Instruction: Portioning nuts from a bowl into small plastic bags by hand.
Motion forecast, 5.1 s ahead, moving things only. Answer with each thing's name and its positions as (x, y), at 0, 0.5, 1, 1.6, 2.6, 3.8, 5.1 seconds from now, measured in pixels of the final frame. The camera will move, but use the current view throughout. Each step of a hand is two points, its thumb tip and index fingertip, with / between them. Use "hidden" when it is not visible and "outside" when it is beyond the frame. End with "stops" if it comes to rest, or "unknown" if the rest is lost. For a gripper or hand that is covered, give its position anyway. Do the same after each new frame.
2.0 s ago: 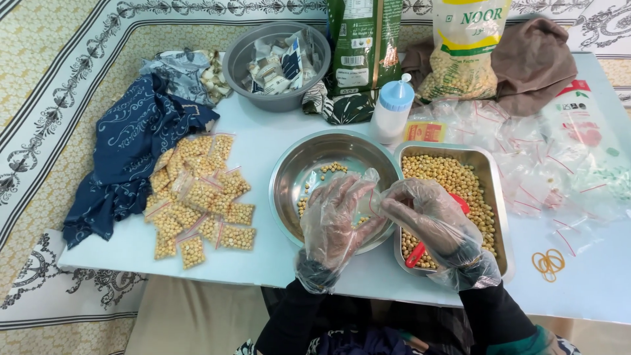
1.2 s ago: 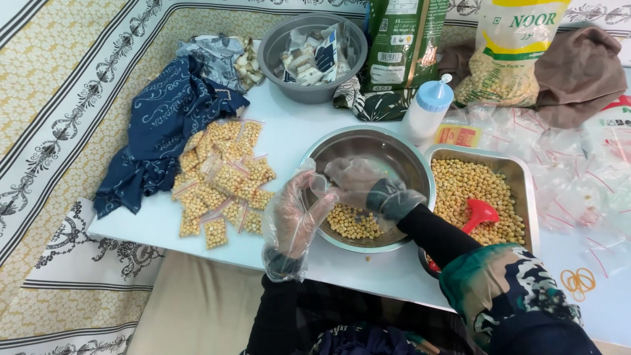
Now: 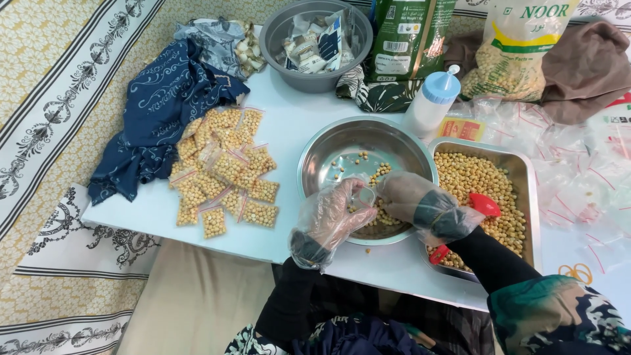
right hand: (383, 206)/(382, 197) (365, 201)/(364, 191) (373, 228)/(369, 182) (375, 199)/(379, 191) (363, 211)/(371, 199) (366, 221)/(373, 210) (364, 203)/(369, 201)

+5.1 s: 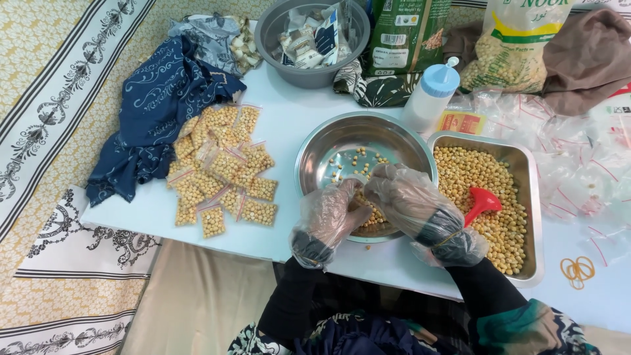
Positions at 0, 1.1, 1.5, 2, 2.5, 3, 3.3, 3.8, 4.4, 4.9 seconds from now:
small clear zip bag: (359, 194) (370, 182) (371, 180) (371, 183) stops
left hand: (376, 205)/(364, 186) (368, 202)/(358, 159) (366, 195)/(360, 162) (374, 203)/(369, 172) (375, 202)/(367, 173) (377, 197)/(368, 182) (376, 194)/(367, 187) (373, 194)/(362, 193) (374, 190)/(366, 188) (369, 188)/(364, 192)

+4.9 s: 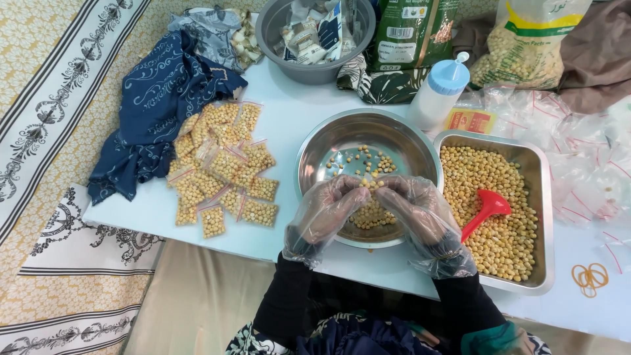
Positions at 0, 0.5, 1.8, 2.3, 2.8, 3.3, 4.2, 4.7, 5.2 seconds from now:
left hand: (370, 190)/(366, 193) (368, 188)/(364, 192) (371, 199)/(369, 193) (370, 202)/(365, 197) (372, 187)/(369, 194) (363, 185)/(361, 192) (383, 200)/(374, 190) (379, 203)/(379, 193) (374, 197)/(376, 195)

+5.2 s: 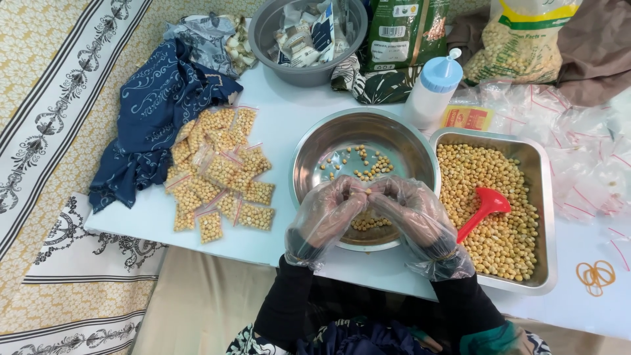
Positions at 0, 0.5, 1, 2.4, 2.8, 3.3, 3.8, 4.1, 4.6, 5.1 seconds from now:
small clear zip bag: (367, 194) (368, 195) (367, 197) (367, 199) (366, 199) (372, 197) (373, 183) (372, 182) (362, 179) (353, 181)
left hand: (368, 199)/(371, 197) (369, 199)/(370, 197) (365, 199)/(364, 196) (360, 190)/(361, 193) (362, 191)/(363, 193) (380, 201)/(376, 189) (371, 196)/(361, 167) (373, 201)/(356, 164) (366, 203)/(348, 166) (351, 193)/(342, 168)
right hand: (361, 197)/(361, 198) (365, 195)/(364, 200) (361, 195)/(361, 197) (371, 196)/(374, 202) (365, 196)/(368, 200) (370, 189)/(369, 194) (369, 192)/(370, 192) (364, 191)/(366, 191) (362, 192)/(365, 200) (354, 190)/(362, 210)

